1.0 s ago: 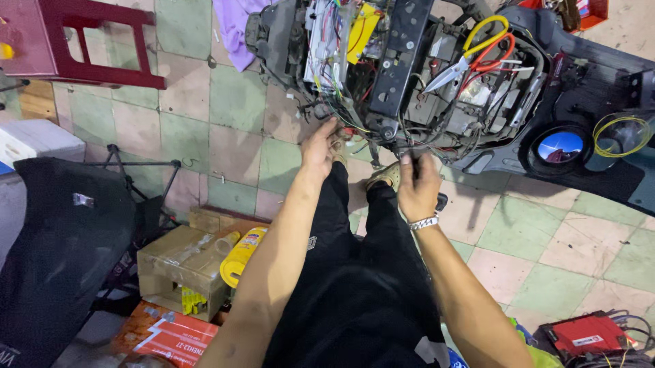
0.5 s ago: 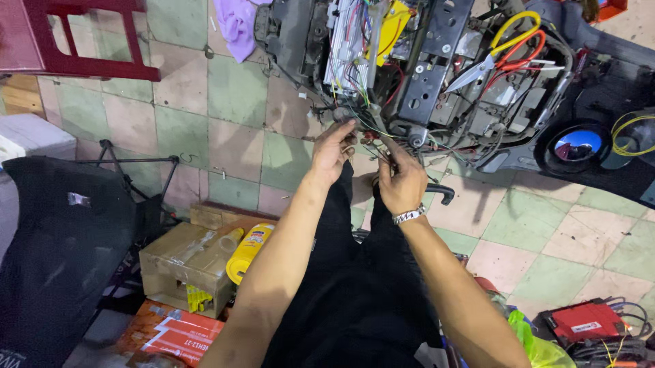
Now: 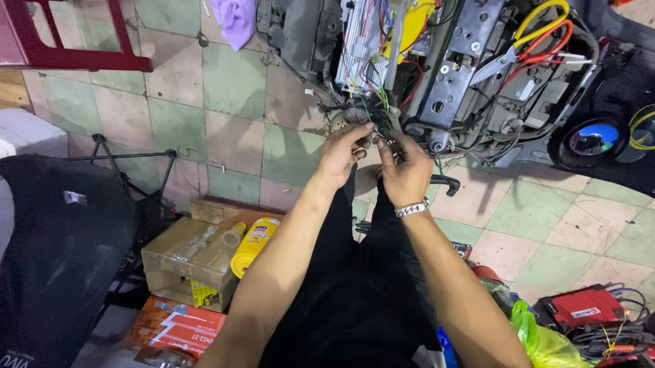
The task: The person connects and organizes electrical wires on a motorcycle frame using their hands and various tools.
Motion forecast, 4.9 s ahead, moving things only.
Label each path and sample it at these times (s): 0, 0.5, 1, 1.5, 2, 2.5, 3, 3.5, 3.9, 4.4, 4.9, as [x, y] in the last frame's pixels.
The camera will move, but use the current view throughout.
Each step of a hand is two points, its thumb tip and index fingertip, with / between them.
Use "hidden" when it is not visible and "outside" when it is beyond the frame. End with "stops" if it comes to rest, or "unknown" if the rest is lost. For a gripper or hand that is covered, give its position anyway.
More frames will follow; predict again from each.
thin green and red wires: [370, 123] [366, 119] [363, 119] [360, 118] [360, 119] [363, 134] [366, 137] [366, 145] [401, 168] [442, 224] [380, 262]
thin black heat-shrink tube: [399, 138] [406, 132] [403, 126] [401, 127] [402, 128] [403, 139] [398, 146] [400, 137] [468, 226] [538, 318] [426, 258]
left hand: [368, 128]/[370, 130] [359, 121]/[362, 127] [359, 129]/[363, 128] [358, 128]/[361, 127] [357, 128]/[360, 127] [353, 122]/[357, 120] [357, 121]/[362, 122] [364, 125]/[363, 127] [373, 130]/[370, 131] [357, 111]/[356, 114] [358, 265]/[363, 267]
right hand: [383, 143]/[392, 134] [379, 140]/[377, 138] [373, 139]/[372, 138] [371, 139]/[369, 136] [372, 138]/[370, 137] [389, 147]/[388, 140] [383, 153]/[388, 150] [381, 145]/[398, 138] [431, 205]/[439, 202] [521, 329]/[528, 322] [400, 264]/[395, 256]

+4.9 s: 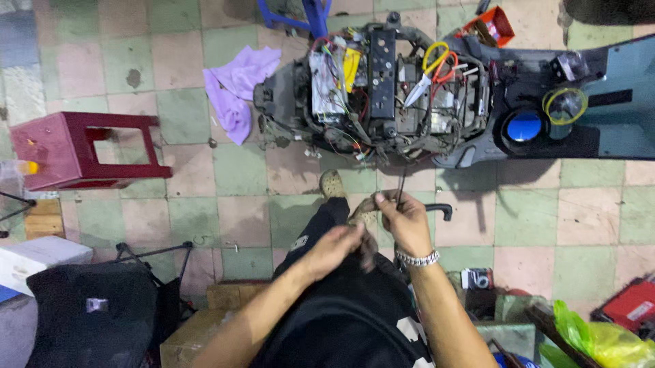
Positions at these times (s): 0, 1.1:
thin green and red wires: [370, 212] [271, 71]
thin black heat-shrink tube: [400, 190] [367, 125]
left hand: [356, 220]/[363, 231] [163, 24]/[166, 30]
right hand: [382, 200]/[379, 200] [352, 128]/[356, 142]

